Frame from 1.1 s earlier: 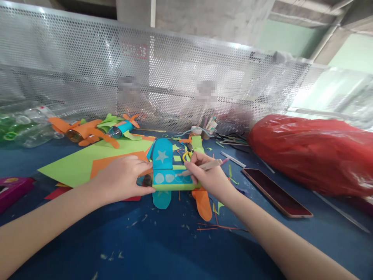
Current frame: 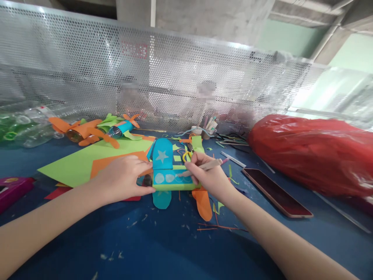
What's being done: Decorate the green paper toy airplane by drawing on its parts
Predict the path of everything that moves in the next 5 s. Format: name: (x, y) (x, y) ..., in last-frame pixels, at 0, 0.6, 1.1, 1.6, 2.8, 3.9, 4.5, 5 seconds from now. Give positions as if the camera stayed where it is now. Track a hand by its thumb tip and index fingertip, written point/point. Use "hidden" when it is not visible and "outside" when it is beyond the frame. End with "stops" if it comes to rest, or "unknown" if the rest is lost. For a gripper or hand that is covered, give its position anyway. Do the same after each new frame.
right hand: (184, 162)/(194, 169) (183, 162)/(192, 169) (181, 163)/(192, 170) (180, 164)/(190, 170) (183, 164)/(193, 170) (186, 154)/(194, 164) (184, 163)/(195, 168) (183, 163)/(194, 169)

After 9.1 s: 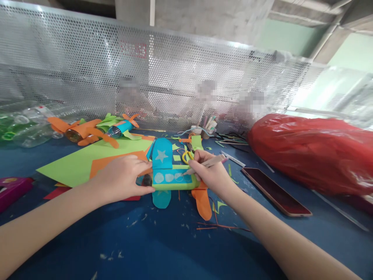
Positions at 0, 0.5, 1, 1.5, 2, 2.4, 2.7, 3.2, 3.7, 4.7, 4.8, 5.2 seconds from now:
silver marker pen: (203, 166) (203, 165) (202, 166) (201, 167) (200, 168) (200, 169) (211, 161) (197, 169) (199, 167) (198, 169) stops
right hand: (188, 163)/(197, 168) (188, 163)/(198, 168) (186, 164)/(198, 169) (185, 164)/(196, 169) (184, 164)/(195, 169) (183, 165)/(194, 170) (192, 147)/(196, 162) (180, 163)/(191, 168) (184, 164)/(196, 168) (182, 165)/(194, 169) stops

